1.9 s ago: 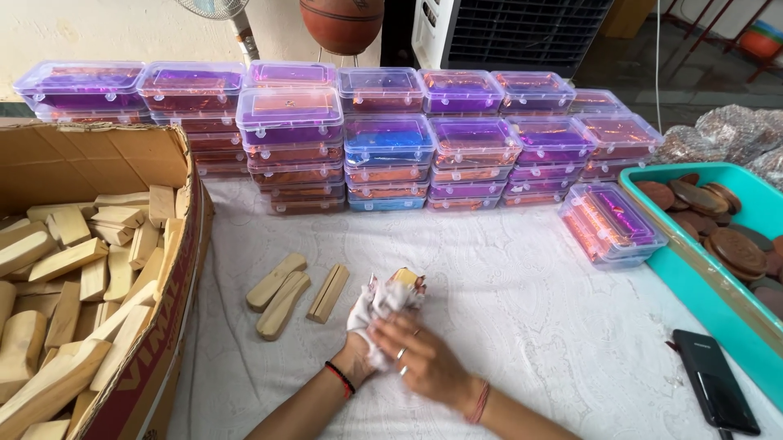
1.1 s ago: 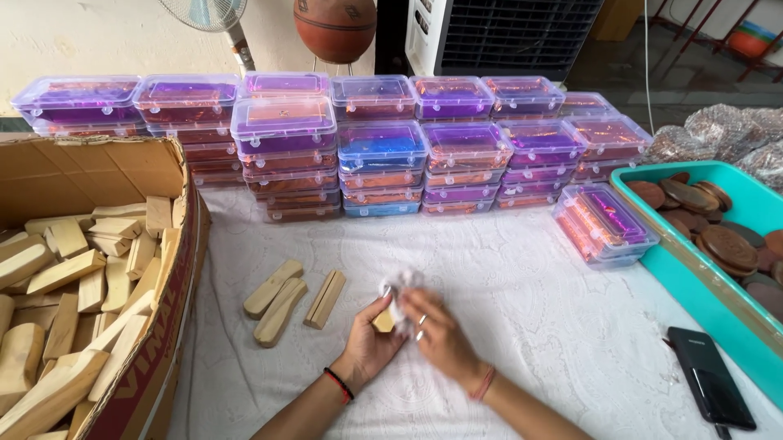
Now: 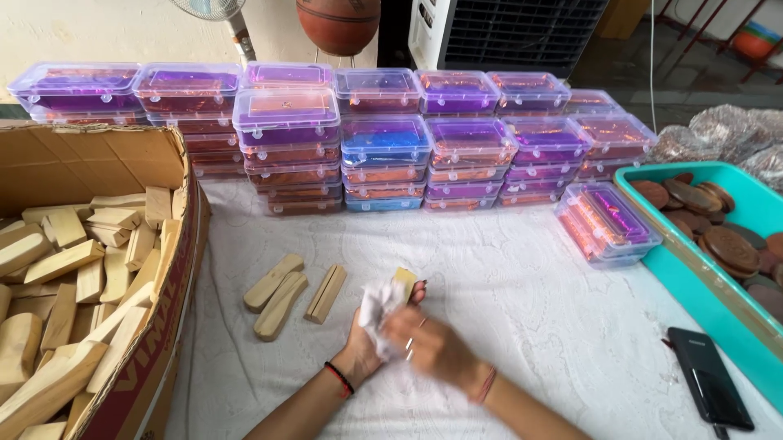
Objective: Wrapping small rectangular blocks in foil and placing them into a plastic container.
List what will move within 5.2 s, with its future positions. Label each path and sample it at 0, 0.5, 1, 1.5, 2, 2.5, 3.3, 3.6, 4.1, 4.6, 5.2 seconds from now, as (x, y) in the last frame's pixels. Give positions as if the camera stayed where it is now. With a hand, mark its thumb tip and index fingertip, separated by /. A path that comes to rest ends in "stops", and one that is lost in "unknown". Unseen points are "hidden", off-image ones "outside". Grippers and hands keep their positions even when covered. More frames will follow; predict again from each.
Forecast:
white cloth rag: (379, 312) (409, 292) (400, 299) (386, 300) (388, 307) (413, 307) (398, 306) (441, 299) (399, 307) (405, 309) (432, 282)
small rectangular wooden block: (401, 290) (396, 319) (399, 301) (401, 282) (411, 292) (395, 323) (418, 320) (426, 318) (401, 287) (402, 287) (428, 313)
left hand: (381, 285)/(410, 282) (386, 292)/(403, 283) (390, 293)/(417, 290) (386, 293)/(411, 287) (383, 292)/(408, 292) (390, 292)/(418, 294) (392, 297)/(415, 297) (422, 314)/(430, 300) (389, 298)/(414, 297) (390, 297)/(421, 292) (410, 296)/(434, 297)
right hand: (405, 331)/(388, 323) (417, 319)/(407, 302) (406, 329)/(396, 313) (402, 341)/(384, 311) (410, 328)/(391, 325) (418, 316)/(414, 304) (406, 330)/(392, 311) (442, 296)/(433, 281) (413, 330)/(393, 323) (407, 345)/(397, 334) (430, 307)/(424, 274)

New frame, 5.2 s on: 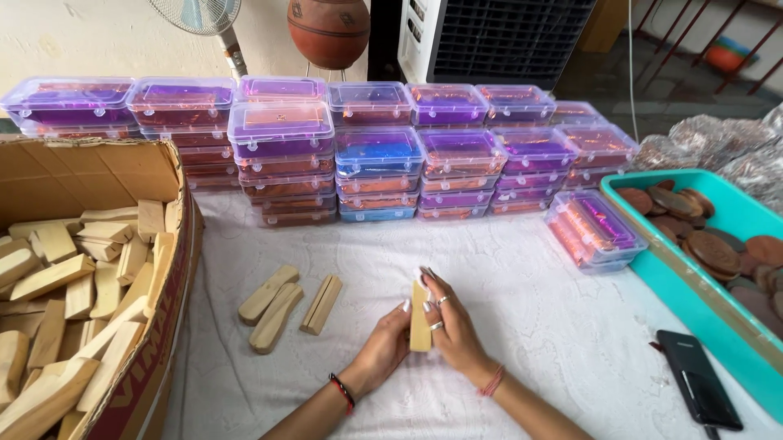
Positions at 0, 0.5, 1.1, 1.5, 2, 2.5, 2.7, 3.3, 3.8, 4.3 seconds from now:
white cloth rag: (423, 287) (411, 284) (445, 268) (419, 290) (394, 310) (446, 303) (401, 295) (404, 295) (428, 314) (417, 293)
small rectangular wooden block: (420, 318) (457, 298) (500, 274) stops
grooved rectangular wooden block: (321, 304) (321, 304) (395, 306) (396, 316) (387, 293) (417, 318) (395, 316) (395, 318) (408, 319) (401, 317)
left hand: (401, 302)/(425, 303) (393, 301)/(398, 274) (389, 302)/(390, 274) (383, 303)/(405, 295) (379, 300)/(404, 296) (407, 314)/(421, 319) (390, 305)/(409, 317) (392, 300)/(409, 309) (399, 312)/(411, 340) (387, 306)/(405, 328)
right hand: (421, 312)/(415, 280) (422, 319)/(417, 286) (449, 296)/(445, 271) (409, 327)/(404, 293) (390, 358)/(382, 317) (442, 299)/(435, 289) (422, 322)/(408, 303) (421, 327)/(393, 312) (436, 307)/(422, 286) (416, 323)/(407, 303)

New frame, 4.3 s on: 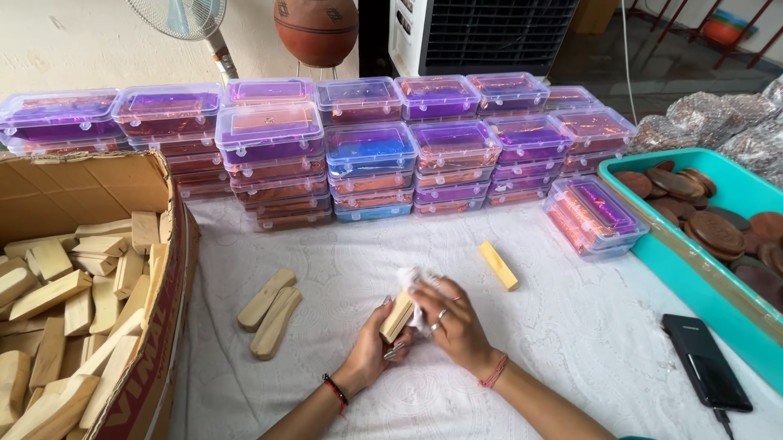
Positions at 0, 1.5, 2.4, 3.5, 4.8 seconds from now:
white cloth rag: (415, 291) (387, 310) (422, 311) (404, 295) (431, 341)
grooved rectangular wooden block: (399, 315) (396, 323) (407, 329) (396, 327) (389, 308)
left hand: (385, 305)/(405, 326) (367, 304)/(398, 302) (404, 322)/(406, 304) (385, 302)/(412, 320) (390, 306)/(391, 307)
right hand: (415, 320)/(405, 302) (401, 344)/(384, 319) (430, 313)/(416, 294) (423, 330)/(403, 306) (432, 325)/(424, 308)

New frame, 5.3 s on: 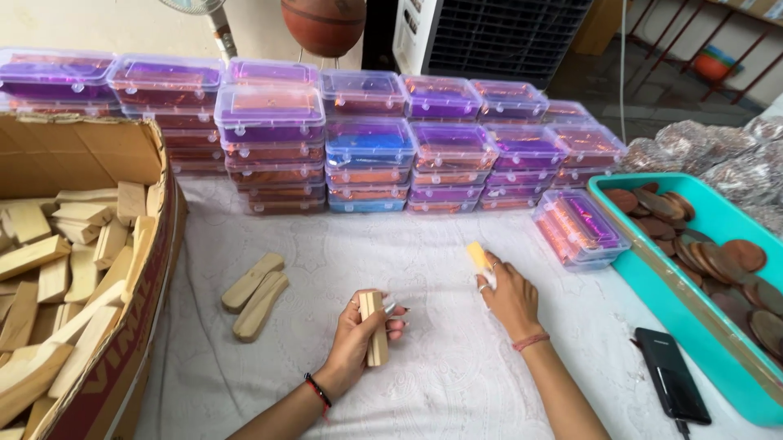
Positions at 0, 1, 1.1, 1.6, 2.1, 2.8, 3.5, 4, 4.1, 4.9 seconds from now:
white cloth rag: (486, 280) (418, 337) (411, 340) (422, 339) (506, 271) (454, 295) (421, 302) (382, 307) (403, 298) (429, 304)
small rectangular wooden block: (480, 259) (404, 301) (393, 309) (396, 310) (490, 255) stops
grooved rectangular wooden block: (373, 328) (368, 318) (375, 317) (382, 319) (483, 259) stops
curved wooden handle: (252, 282) (252, 282) (252, 282) (252, 282) (252, 282) (252, 282) (316, 254) (407, 309) (392, 312) (400, 310)
left hand: (381, 309)/(385, 295) (373, 300)/(380, 285) (375, 299)/(379, 278) (384, 303)/(388, 277) (448, 420)/(459, 364) (419, 359)/(426, 327) (326, 269)/(318, 236) (381, 332)/(360, 276) (386, 331)/(363, 279) (386, 333)/(370, 283)
right hand: (481, 278)/(489, 254) (410, 310)/(398, 308) (401, 319)/(394, 314) (399, 326)/(396, 326) (487, 271)/(506, 266) (444, 294)/(453, 274) (427, 307)/(420, 295) (395, 334)/(376, 322) (411, 322)/(395, 305) (420, 311)/(411, 300)

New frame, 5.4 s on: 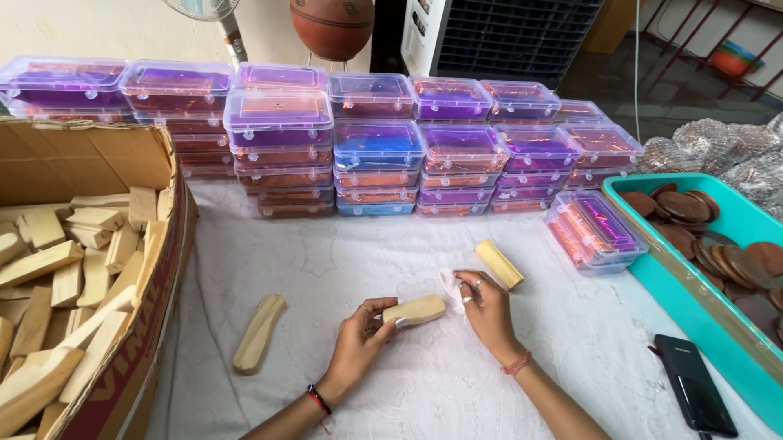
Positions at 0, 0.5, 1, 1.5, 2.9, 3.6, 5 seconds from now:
white cloth rag: (453, 290) (432, 315) (450, 300) (413, 314) (386, 319) (404, 313) (393, 312)
curved wooden handle: (414, 312) (408, 312) (410, 309) (397, 319) (416, 311) (419, 310) (392, 339)
left hand: (396, 324)/(392, 299) (396, 332)/(378, 285) (393, 329)/(394, 302) (398, 336)/(376, 288) (393, 334)/(366, 273) (394, 328)/(389, 309) (381, 319)/(392, 300)
right hand: (457, 291)/(448, 278) (440, 308)/(425, 291) (457, 299)/(443, 282) (423, 324)/(405, 310) (417, 330)/(393, 319) (428, 326)/(406, 307) (401, 335)/(396, 293)

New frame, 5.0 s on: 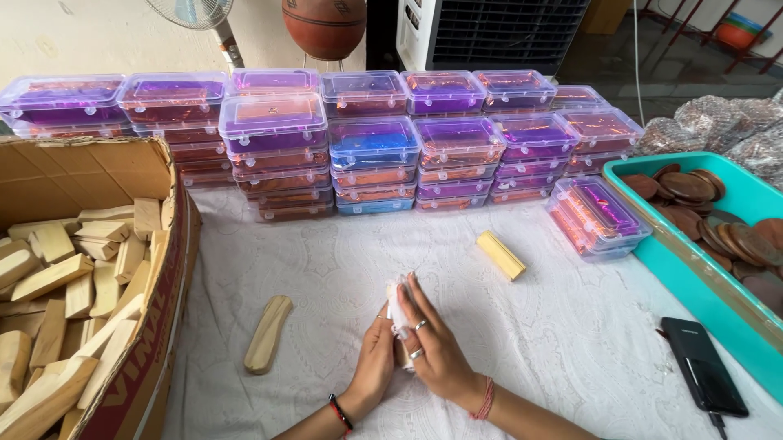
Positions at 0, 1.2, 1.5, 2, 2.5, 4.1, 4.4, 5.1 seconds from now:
white cloth rag: (398, 310) (414, 306) (379, 332) (416, 306) (400, 307) (396, 320) (411, 337) (406, 339)
curved wooden handle: (399, 336) (397, 325) (394, 302) (396, 333) (387, 295) (450, 259) stops
curved wooden handle: (267, 334) (267, 334) (267, 334) (267, 334) (267, 334) (385, 334) (397, 333) (393, 335)
left hand: (387, 317)/(398, 298) (386, 310)/(403, 300) (375, 307)/(407, 304) (392, 318)/(406, 313) (387, 310)/(411, 302) (383, 315)/(405, 310) (398, 325)/(403, 304) (394, 330)/(400, 309)
right hand: (407, 332)/(399, 292) (419, 324)/(404, 297) (390, 361)/(380, 328) (429, 319)/(421, 317) (402, 351)/(399, 324) (402, 348)/(398, 313) (557, 438)/(483, 375) unknown

